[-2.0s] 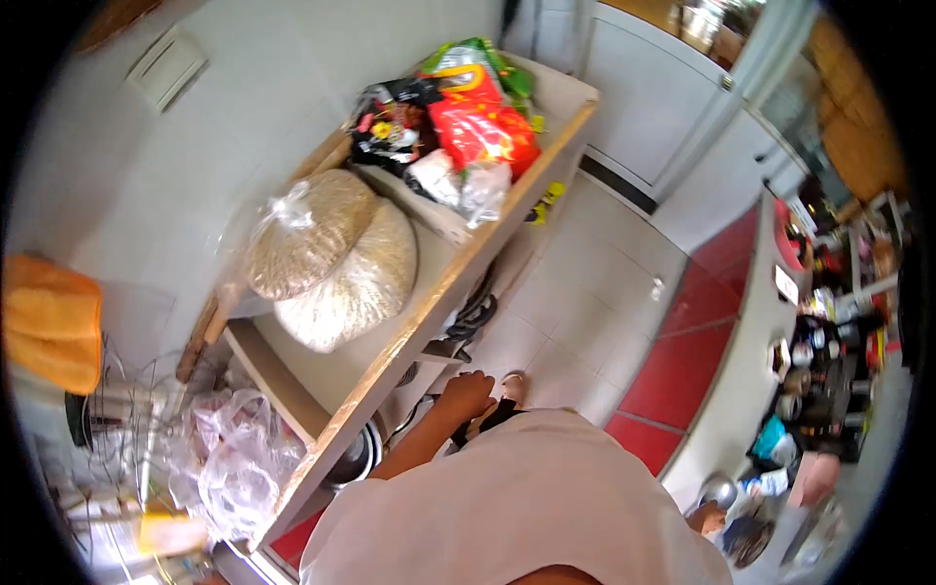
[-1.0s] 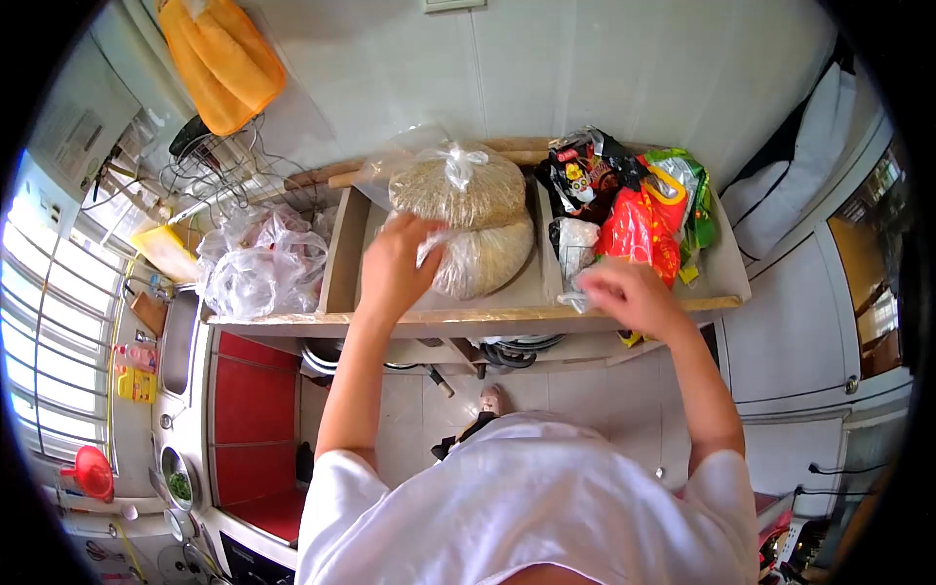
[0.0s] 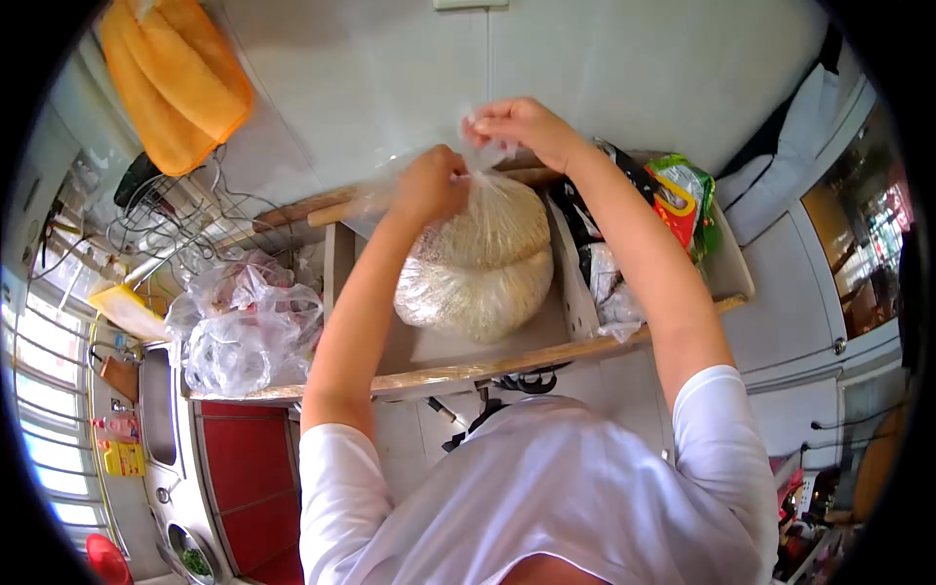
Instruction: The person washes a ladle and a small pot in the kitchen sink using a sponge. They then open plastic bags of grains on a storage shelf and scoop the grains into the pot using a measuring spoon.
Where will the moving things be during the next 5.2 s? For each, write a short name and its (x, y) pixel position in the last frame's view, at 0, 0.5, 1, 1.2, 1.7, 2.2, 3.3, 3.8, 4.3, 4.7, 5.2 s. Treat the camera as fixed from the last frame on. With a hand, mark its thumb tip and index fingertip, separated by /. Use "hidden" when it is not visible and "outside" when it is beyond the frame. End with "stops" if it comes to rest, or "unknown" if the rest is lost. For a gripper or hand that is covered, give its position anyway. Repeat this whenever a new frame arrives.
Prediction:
plastic bag of brown grains: (486, 222) (470, 216) (482, 215) (476, 219) (477, 214) (549, 184) (635, 293) (625, 288) stops
large plastic bag of pale grains: (474, 298) (474, 298) (474, 298) (474, 298) (474, 298) (474, 298) (480, 279) stops
left hand: (467, 182)/(461, 168) (417, 164)/(415, 157) (442, 156)/(438, 140) (402, 131)/(405, 134) (376, 142)/(387, 141) (415, 32)/(429, 46) (484, 285)/(470, 273) (479, 264)/(476, 261) (488, 222)/(489, 244) (480, 208)/(478, 234) (378, 196)/(389, 217)
right hand: (478, 126)/(472, 132) (512, 162)/(507, 145) (531, 146)/(516, 138) (508, 165)/(497, 139) (529, 118)/(530, 134) (652, 37)/(621, 71) (690, 196)/(681, 193) (681, 188)/(667, 196) (674, 193)/(657, 188) (674, 199)/(658, 187) (671, 200)/(657, 182)

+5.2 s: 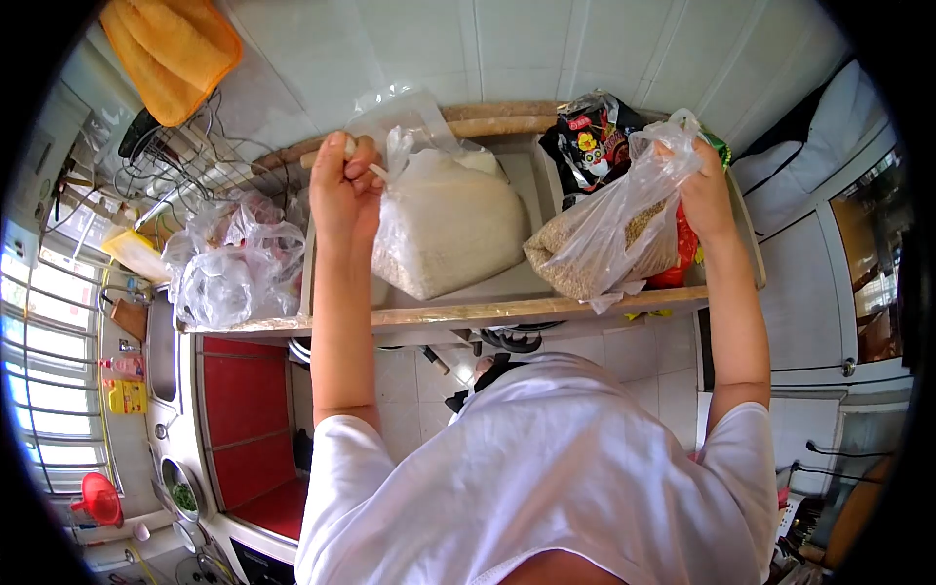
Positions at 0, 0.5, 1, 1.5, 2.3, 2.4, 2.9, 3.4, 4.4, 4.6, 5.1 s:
plastic bag of brown grains: (607, 238) (606, 234) (595, 224) (506, 215) (510, 255) (508, 259) (505, 250) (500, 263) stops
large plastic bag of pale grains: (445, 224) (406, 236) (393, 245) (387, 251) (397, 250) (397, 250) (397, 250) (397, 250) (389, 258) stops
clear pouch of cream-colored grains: (417, 129) (417, 129) (417, 129) (417, 129) (417, 129) (417, 129) (441, 138) (448, 132) stops
left hand: (336, 133)/(345, 152) (282, 175)/(290, 204) (269, 201)/(278, 220) (265, 219)/(273, 234) (321, 163)/(320, 171) (344, 159)/(322, 141) (408, 71)/(406, 72) (331, 90)/(313, 66) (327, 249)/(310, 228) (364, 251)/(350, 224) (337, 246)/(322, 217)
right hand: (665, 153)/(649, 131) (656, 142)/(639, 127) (632, 137)/(622, 108) (521, 116)/(505, 111) (498, 215)/(505, 208) (505, 227)/(510, 219) (526, 237)/(515, 220) (544, 168)/(501, 146) (364, 207)/(363, 200) (381, 234)/(367, 203) (403, 222)/(389, 184)

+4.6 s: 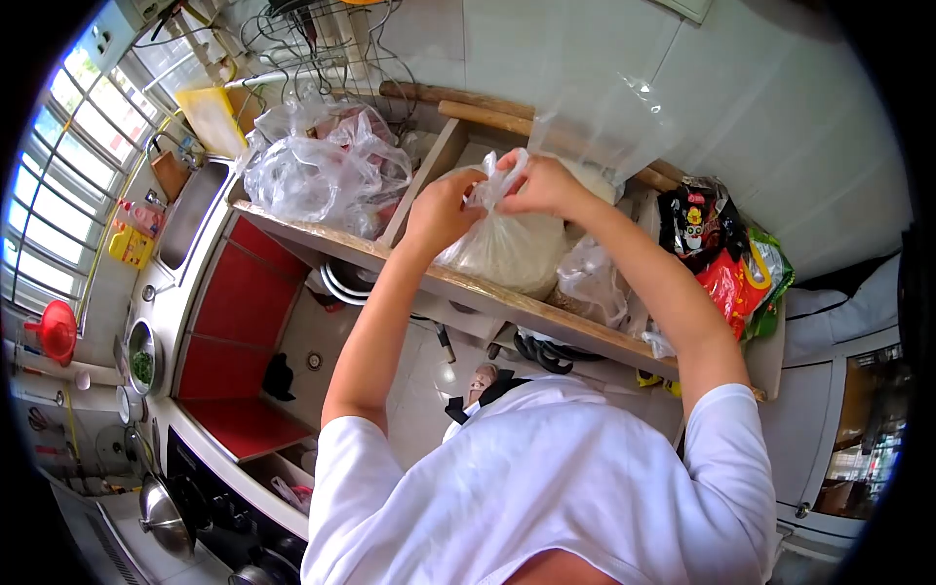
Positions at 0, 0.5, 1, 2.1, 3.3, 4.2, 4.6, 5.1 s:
large plastic bag of pale grains: (500, 241) (498, 235) (492, 229) (481, 221) (480, 229) (476, 226) stops
left hand: (481, 213)/(480, 183) (458, 197)/(456, 163) (432, 173)/(436, 152) (425, 203)/(430, 159) (428, 244)/(421, 207) (423, 242)/(409, 205) stops
right hand: (505, 206)/(502, 173) (531, 206)/(529, 167) (558, 189)/(544, 157) (531, 241)/(557, 233) (526, 229)/(522, 215) (467, 191)/(463, 190) stops

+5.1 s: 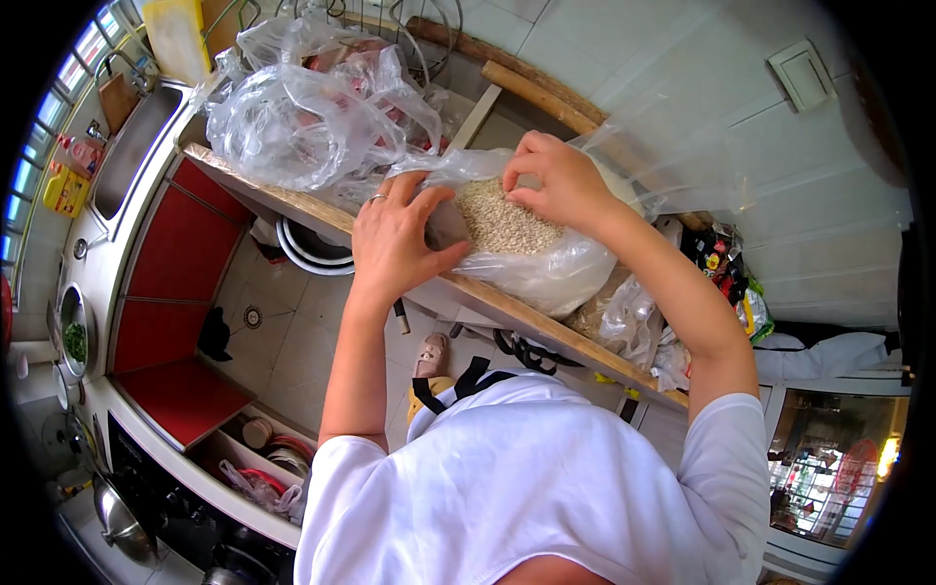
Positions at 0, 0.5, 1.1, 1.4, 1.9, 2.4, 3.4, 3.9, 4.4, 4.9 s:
left hand: (456, 244)/(446, 195) (444, 240)/(444, 222) (464, 262)/(463, 249) (478, 241)/(509, 212) (440, 213)/(536, 186) (437, 225)/(524, 195) (476, 258)/(464, 243) (469, 215)/(477, 209) (472, 215)/(476, 206) (518, 195)/(524, 197)
right hand: (518, 197)/(518, 188) (531, 199)/(525, 195) (545, 200)/(539, 203) (547, 201)/(538, 200) (540, 230)/(524, 230) (543, 216)/(526, 217) (538, 213)/(541, 206) (532, 225)/(536, 219) (539, 226)/(543, 221) (556, 231)/(557, 224)

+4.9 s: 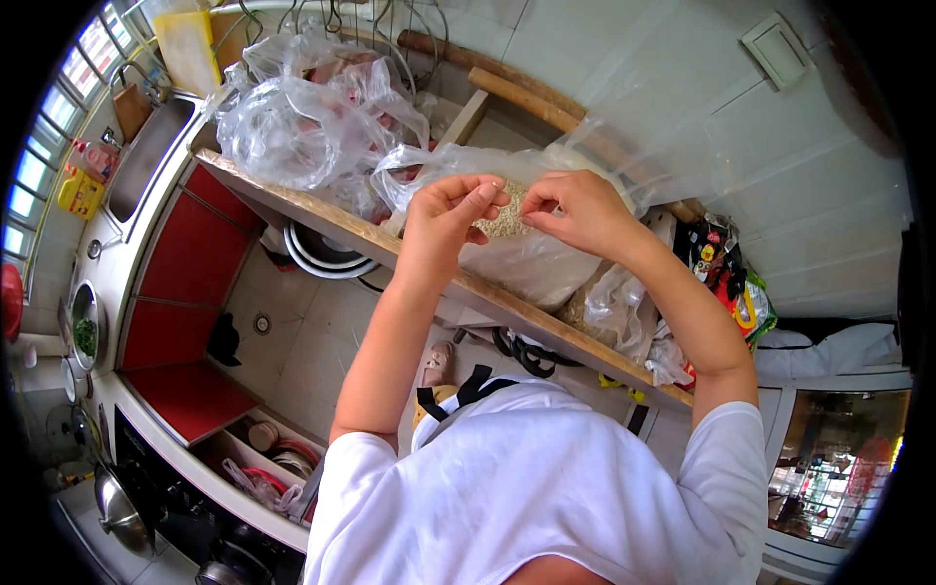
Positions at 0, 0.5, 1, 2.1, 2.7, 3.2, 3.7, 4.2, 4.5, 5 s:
left hand: (491, 183)/(499, 186) (487, 176)/(502, 181) (494, 194)/(500, 184) (503, 190)/(490, 168) (502, 187)/(495, 169) (494, 194)/(503, 182) (474, 218)/(476, 211) (520, 265)/(527, 252) (525, 278)/(531, 260) (527, 291)/(534, 270)
right hand: (534, 218)/(535, 212) (539, 221)/(540, 215) (537, 218)/(537, 211) (522, 185)/(515, 174) (524, 179)/(527, 176) (549, 221)/(537, 226) (661, 545)/(634, 552) (663, 549)/(628, 553) (655, 551)/(624, 553) (531, 186)/(526, 191)

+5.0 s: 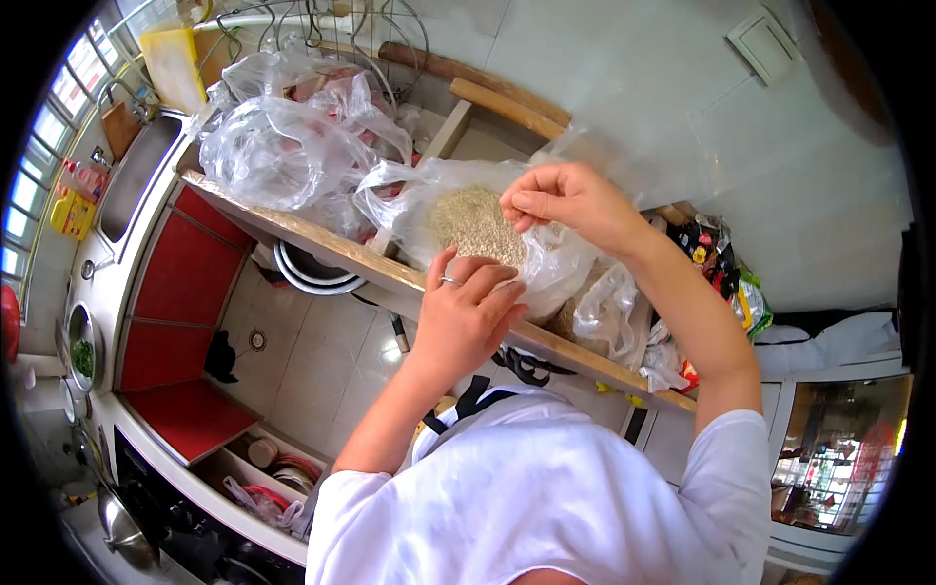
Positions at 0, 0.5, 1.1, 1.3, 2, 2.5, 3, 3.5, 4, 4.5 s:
left hand: (515, 307)/(520, 286) (491, 225)/(486, 214) (548, 484)/(549, 467) outside/(571, 573) (513, 556)/(556, 548) (526, 387)/(550, 395) (484, 241)/(500, 239) (496, 197)/(494, 190) outside outside
right hand: (514, 201)/(510, 206) (507, 207)/(496, 225) (522, 208)/(514, 203) (534, 227)/(532, 224) (522, 229)/(523, 224) (522, 205)/(525, 206) (521, 182)/(517, 193) (508, 184)/(501, 196) (591, 325)/(571, 316) (548, 475)/(536, 468)

